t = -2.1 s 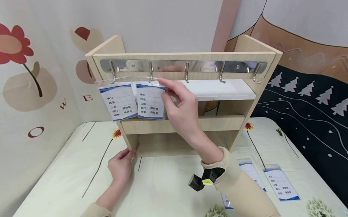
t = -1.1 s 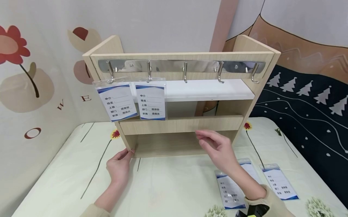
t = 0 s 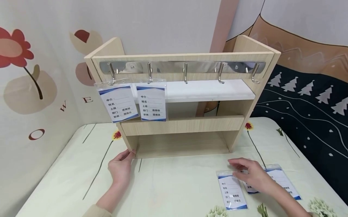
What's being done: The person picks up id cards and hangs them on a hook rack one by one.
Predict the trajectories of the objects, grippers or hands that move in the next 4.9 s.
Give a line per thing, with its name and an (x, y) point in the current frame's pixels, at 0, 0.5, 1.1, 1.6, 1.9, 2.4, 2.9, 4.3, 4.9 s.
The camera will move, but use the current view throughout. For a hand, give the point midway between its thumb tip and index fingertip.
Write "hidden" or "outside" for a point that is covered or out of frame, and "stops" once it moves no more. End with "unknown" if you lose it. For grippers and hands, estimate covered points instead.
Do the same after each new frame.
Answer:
blue and white ID card in clear sleeve: (232, 190) (232, 190) (231, 190) (231, 190) (232, 191) (232, 191) (232, 191) (220, 170) (212, 156)
right hand: (225, 169) (225, 174) (225, 176) (225, 177) (226, 179) (225, 179) (225, 178) (220, 157) (213, 145)

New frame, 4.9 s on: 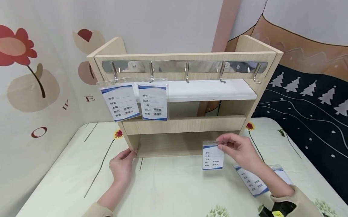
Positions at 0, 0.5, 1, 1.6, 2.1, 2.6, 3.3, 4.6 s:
blue and white ID card in clear sleeve: (213, 156) (208, 144) (201, 133) (193, 112) (188, 102) (187, 102) (186, 98) (186, 98)
right hand: (214, 144) (210, 132) (202, 120) (197, 99) (191, 85) (186, 83) (197, 89) (232, 144)

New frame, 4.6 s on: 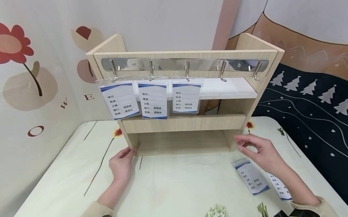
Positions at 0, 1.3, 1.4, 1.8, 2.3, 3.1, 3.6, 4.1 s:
blue and white ID card in clear sleeve: (251, 177) (251, 177) (251, 177) (251, 177) (249, 177) (248, 177) (246, 171) (240, 167)
right hand: (232, 143) (238, 163) (237, 164) (238, 164) (238, 165) (238, 164) (234, 154) (232, 150)

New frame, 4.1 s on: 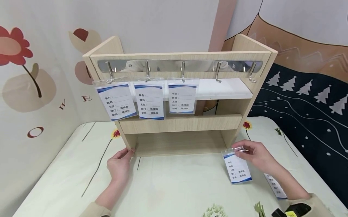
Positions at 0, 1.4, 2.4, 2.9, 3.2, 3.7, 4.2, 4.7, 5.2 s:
blue and white ID card in clear sleeve: (237, 166) (225, 129) (216, 108) (215, 102) (214, 102) (211, 102) (212, 100) stops
right hand: (229, 150) (225, 115) (220, 91) (218, 83) (218, 82) (217, 81) (218, 82) (230, 96) (243, 121)

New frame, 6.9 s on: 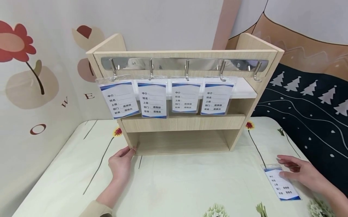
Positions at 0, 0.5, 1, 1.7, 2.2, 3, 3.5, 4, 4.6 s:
blue and white ID card in clear sleeve: (282, 183) (282, 183) (282, 183) (280, 181) (280, 181) (282, 181) (277, 180) (272, 172) (278, 148)
right hand: (274, 165) (271, 166) (271, 166) (272, 167) (272, 167) (273, 167) (269, 164) (267, 158) (273, 137)

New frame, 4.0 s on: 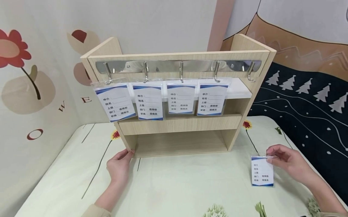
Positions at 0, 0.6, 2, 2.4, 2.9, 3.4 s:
blue and white ID card in clear sleeve: (263, 171) (263, 147) (255, 108) (248, 101) stops
right hand: (265, 157) (269, 136) (267, 90) (262, 82) (258, 81) (255, 79)

